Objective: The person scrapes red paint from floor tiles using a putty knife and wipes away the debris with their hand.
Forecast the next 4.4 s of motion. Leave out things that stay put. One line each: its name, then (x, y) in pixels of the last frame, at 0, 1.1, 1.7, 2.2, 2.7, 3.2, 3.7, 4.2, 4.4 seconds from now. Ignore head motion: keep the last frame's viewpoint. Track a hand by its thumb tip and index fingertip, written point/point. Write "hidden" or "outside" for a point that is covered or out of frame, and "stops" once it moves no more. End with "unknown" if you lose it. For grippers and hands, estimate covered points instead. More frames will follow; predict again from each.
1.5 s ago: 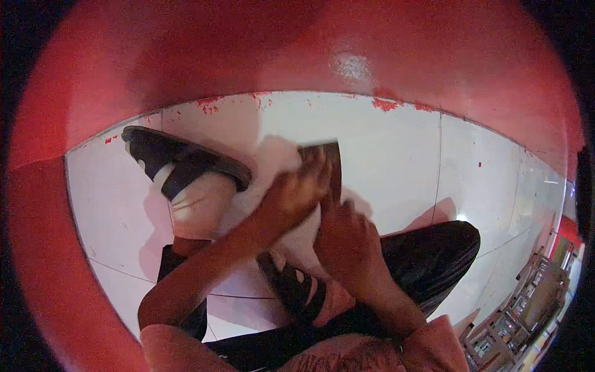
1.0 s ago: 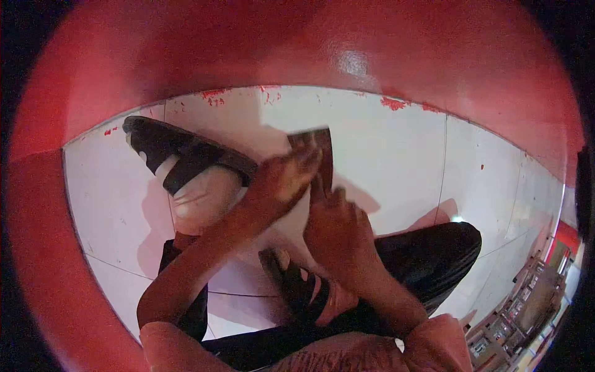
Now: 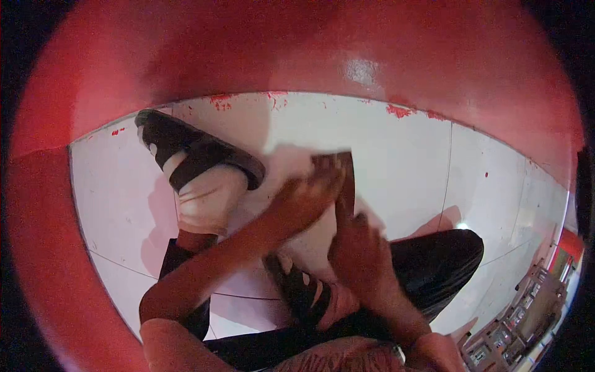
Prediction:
metal putty knife with pale handle: (345, 197) (342, 143) (354, 151) (350, 143) (324, 135) (316, 166) (319, 165) (380, 161) (392, 145)
left hand: (317, 167)/(332, 142) (328, 141)/(343, 121) (336, 147)/(352, 128) (336, 137)/(352, 120) (316, 137)/(328, 121) (294, 157)/(308, 141) (302, 149)/(310, 133) (359, 151)/(375, 137) (375, 147)/(389, 126)
right hand: (342, 236)/(350, 202) (336, 183)/(340, 149) (346, 183)/(353, 152) (345, 186)/(352, 159) (316, 181)/(322, 158) (302, 198)/(311, 179) (310, 199)/(318, 175) (371, 185)/(384, 154) (384, 178)/(389, 145)

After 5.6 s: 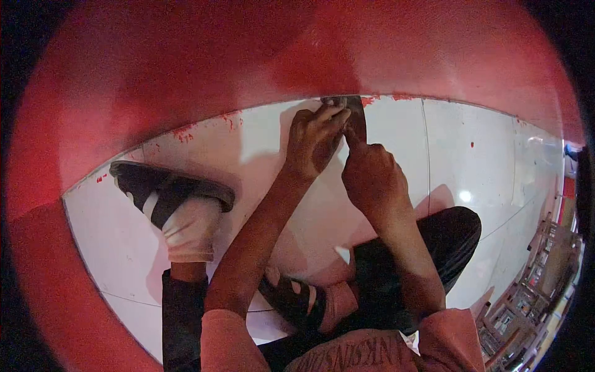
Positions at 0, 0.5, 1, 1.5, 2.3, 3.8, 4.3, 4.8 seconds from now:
metal putty knife with pale handle: (356, 133) (355, 132) (355, 138) (357, 139) (350, 133) (347, 137) (345, 135) (346, 145)
left hand: (341, 129)/(348, 112) (341, 127)/(345, 113) (340, 131)/(344, 117) (341, 134)/(345, 119) (339, 128)/(341, 109) (335, 133)/(335, 116) stops
right hand: (356, 167)/(356, 138) (352, 163)/(352, 145) (359, 166)/(349, 138) (357, 159)/(355, 145) (356, 164)/(348, 135) (346, 165)/(347, 147) (344, 164)/(346, 148) (354, 194)/(344, 145)

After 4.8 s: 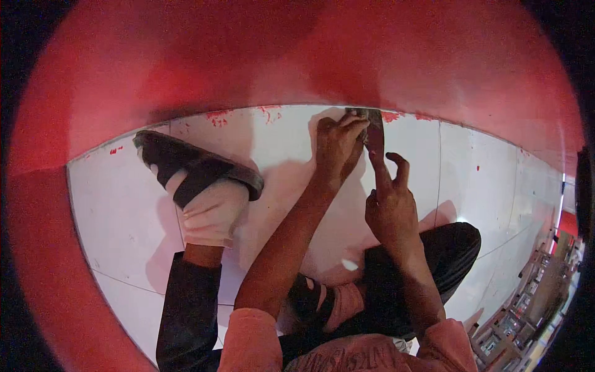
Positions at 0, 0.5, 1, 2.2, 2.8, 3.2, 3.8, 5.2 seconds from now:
metal putty knife with pale handle: (376, 152) (378, 157) (377, 150) (376, 150) (376, 149) (372, 146) (417, 189) (422, 174)
left hand: (360, 136)/(365, 123) (360, 142)/(364, 125) (364, 146)/(367, 123) (364, 145)/(364, 123) (364, 144)/(365, 121) (363, 142)/(364, 119) (335, 150)/(328, 123) (403, 179)/(412, 155)
right hand: (379, 196)/(377, 151) (375, 193)/(376, 185) (370, 192)/(379, 193) (367, 190)/(380, 192) (371, 188)/(383, 192) (362, 194)/(373, 193) (405, 231)/(418, 232) (422, 215)/(430, 214)

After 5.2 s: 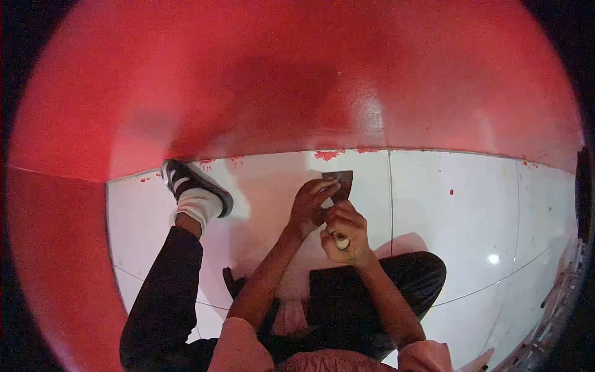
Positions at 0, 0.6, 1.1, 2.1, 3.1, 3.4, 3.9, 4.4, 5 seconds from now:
metal putty knife with pale handle: (339, 199) (339, 194) (342, 190) (335, 184) stops
left hand: (337, 207)/(338, 185) (337, 198)/(335, 177) (338, 193)/(334, 175) (336, 189)/(331, 172) (335, 189)/(331, 171) (335, 188)/(332, 170) (334, 186)/(332, 172) stops
right hand: (325, 233)/(332, 232) (325, 217)/(330, 221) (329, 208)/(336, 213) (317, 205)/(325, 209) (323, 215)/(328, 213) (317, 209)/(323, 212) (320, 212)/(324, 214) (320, 213)/(326, 216) (319, 206)/(324, 209)

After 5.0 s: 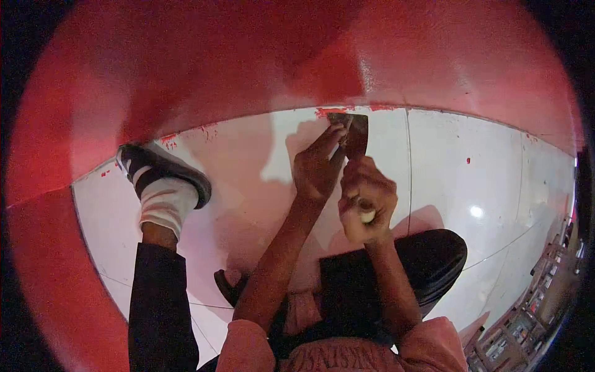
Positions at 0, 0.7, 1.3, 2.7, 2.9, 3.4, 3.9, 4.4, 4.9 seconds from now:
metal putty knife with pale handle: (355, 154) (359, 162) (353, 154) (364, 166) (359, 164) (362, 163) (359, 165) (358, 163) (351, 162)
right hand: (346, 196)/(352, 199) (352, 201)/(359, 207) (344, 199)/(351, 201) (372, 178)/(360, 158) (368, 172)/(356, 156) (374, 167)/(354, 161) (371, 169)/(359, 163) (371, 167)/(358, 154) (361, 160)/(353, 162)

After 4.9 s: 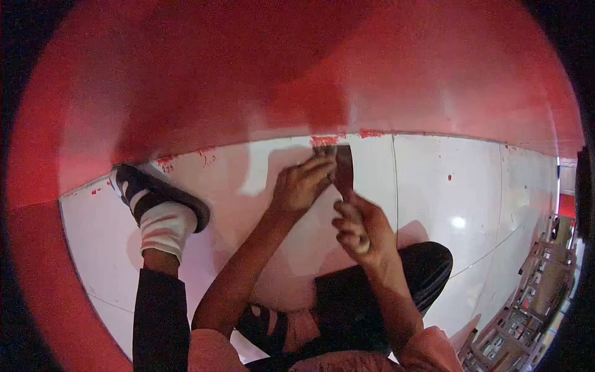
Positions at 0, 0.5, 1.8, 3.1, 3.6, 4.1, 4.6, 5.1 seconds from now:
metal putty knife with pale handle: (345, 187) (343, 182) (354, 177) (357, 184) (357, 180) (356, 176) stops
left hand: (330, 181)/(335, 163) (328, 173)/(332, 156) (341, 169)/(345, 152) (341, 171)/(348, 156) (342, 170)/(347, 154) stops
right hand: (355, 186)/(348, 187) (351, 188)/(347, 189) (362, 186)/(357, 187) stops

